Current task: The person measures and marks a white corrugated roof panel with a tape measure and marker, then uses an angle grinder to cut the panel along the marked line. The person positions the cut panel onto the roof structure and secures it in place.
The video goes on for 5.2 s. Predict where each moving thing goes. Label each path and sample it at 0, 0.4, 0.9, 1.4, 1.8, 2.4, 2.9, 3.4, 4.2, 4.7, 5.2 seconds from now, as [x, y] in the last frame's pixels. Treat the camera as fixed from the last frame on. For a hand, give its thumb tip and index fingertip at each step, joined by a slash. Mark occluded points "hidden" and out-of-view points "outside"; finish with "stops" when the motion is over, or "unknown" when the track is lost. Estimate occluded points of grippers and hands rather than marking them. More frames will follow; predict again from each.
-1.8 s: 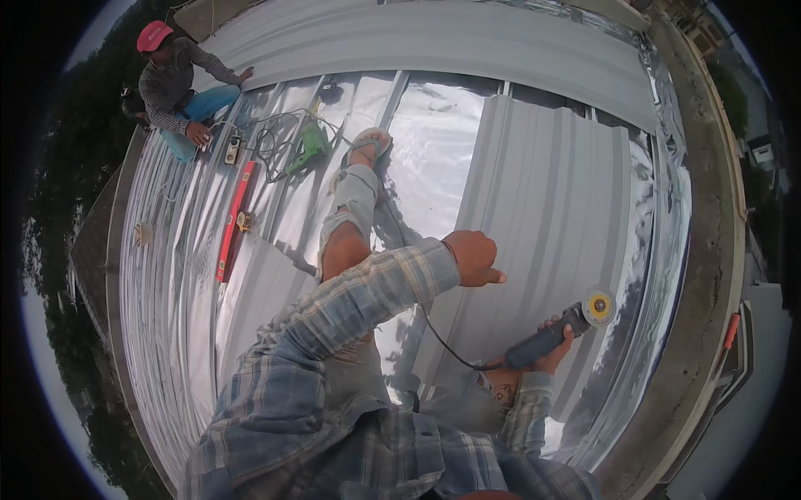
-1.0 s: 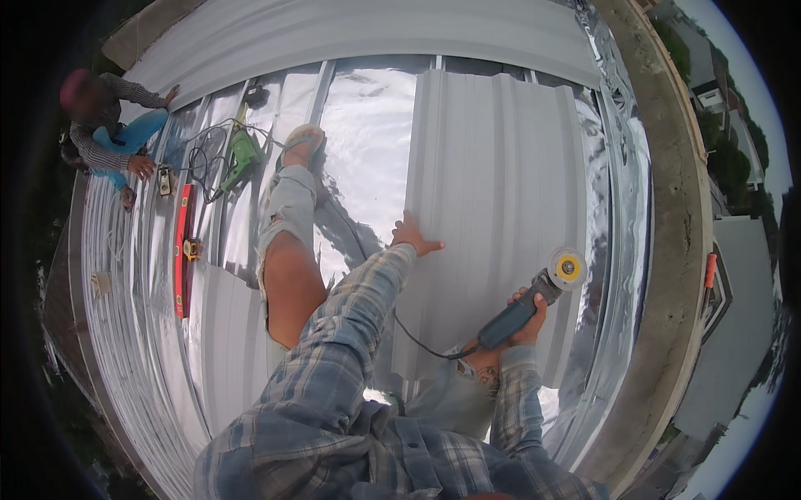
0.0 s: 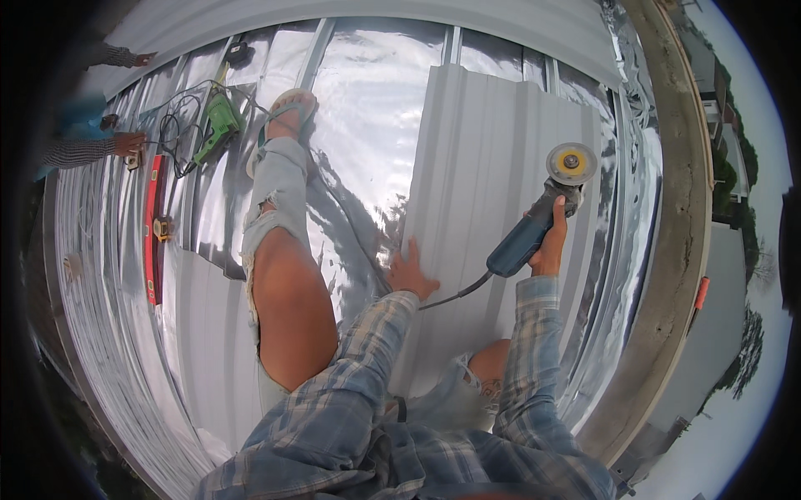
blue angle grinder with yellow disc: [543, 216] [517, 135] [513, 104] [514, 104] [513, 104] [529, 165] [555, 334] [541, 365] [558, 348] [568, 310] [565, 309]
left hand: [437, 285]/[410, 238] [440, 274]/[405, 244] [443, 245]/[412, 216] [441, 247]/[417, 224] [439, 248]/[416, 223] [436, 245]/[409, 224] [432, 243]/[405, 220] [413, 304]/[418, 273] [423, 290]/[389, 248] [434, 279]/[397, 244] [412, 236]/[416, 240]
right hand: [564, 196]/[547, 196] [508, 125]/[522, 121] [503, 94]/[516, 94] [503, 96]/[516, 93] [503, 95]/[512, 95] [566, 155]/[535, 154] [589, 332]/[565, 316] [561, 359]/[545, 347] [576, 342]/[563, 333] [580, 304]/[570, 301] [577, 304]/[567, 299]

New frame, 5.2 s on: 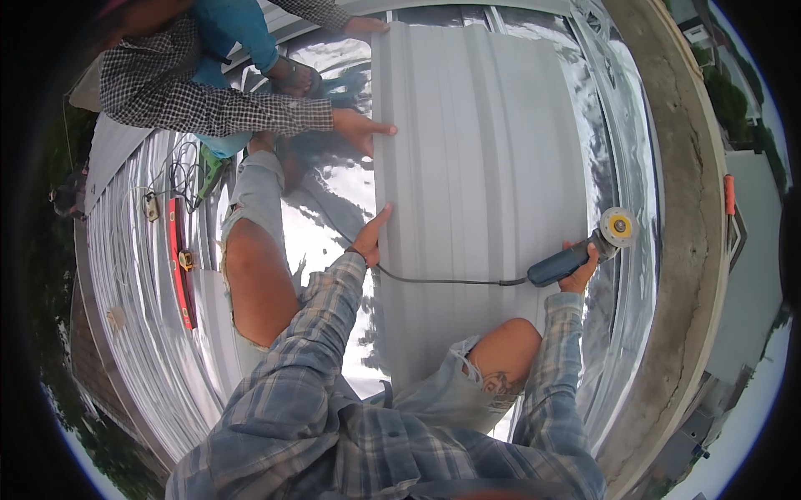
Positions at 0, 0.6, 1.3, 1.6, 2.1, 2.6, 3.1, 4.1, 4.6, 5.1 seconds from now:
blue angle grinder with yellow disc: [581, 254] [584, 256] [585, 254] [586, 256] [606, 264] [579, 330] [609, 359] [548, 400] [545, 403] [535, 394]
white corrugated roof panel: [478, 190] [486, 186] [487, 187] [487, 191] [449, 159] [430, 166] [427, 129] [567, 113] [432, 115] [422, 157]
left hand: [389, 207]/[401, 213] [398, 203]/[406, 207] [403, 174]/[409, 176] [386, 170]/[409, 170] [343, 128]/[374, 131] [428, 54]/[400, 47] outside/[325, 11] unknown
right hand: [592, 245]/[581, 243] [597, 245]/[585, 245] [599, 243]/[585, 244] [600, 246]/[586, 246] [623, 257]/[606, 245] [605, 341]/[605, 299] [632, 376]/[644, 320] [567, 412]/[576, 371] [566, 410]/[553, 386] [559, 396]/[542, 373]

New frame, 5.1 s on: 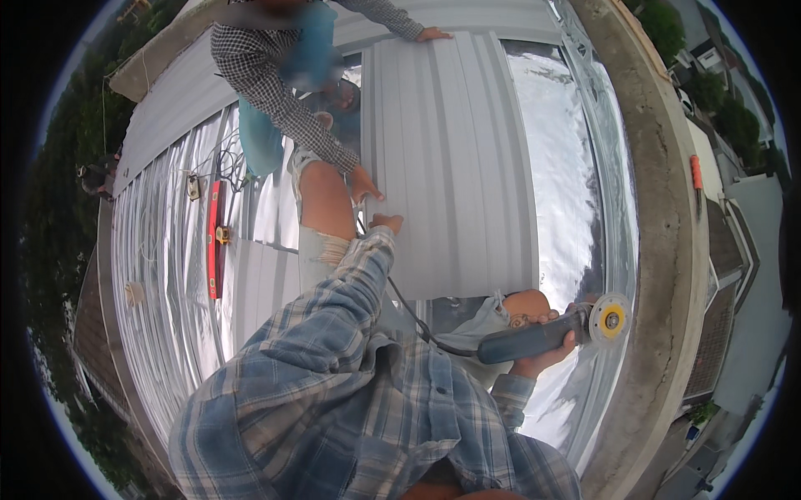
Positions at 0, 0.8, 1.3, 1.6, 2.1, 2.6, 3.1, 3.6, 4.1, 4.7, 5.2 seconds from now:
blue angle grinder with yellow disc: [552, 335] [545, 326] [519, 240] [506, 160] [489, 86] [487, 76] [488, 85] [489, 67] [483, 63] stops
left hand: [399, 219]/[381, 218] [442, 242]/[435, 214] [438, 177]/[424, 157] [434, 176]/[408, 155] [438, 204]/[424, 180] [438, 158]/[424, 138] [434, 153]/[421, 140] stops
right hand: [575, 334]/[557, 315] [564, 320]/[545, 309] [558, 239]/[529, 223] [503, 143]/[513, 146] [478, 77]/[492, 78] [476, 69]/[487, 68] [479, 76]/[486, 79] [477, 59]/[488, 60] [472, 55]/[481, 59] stops

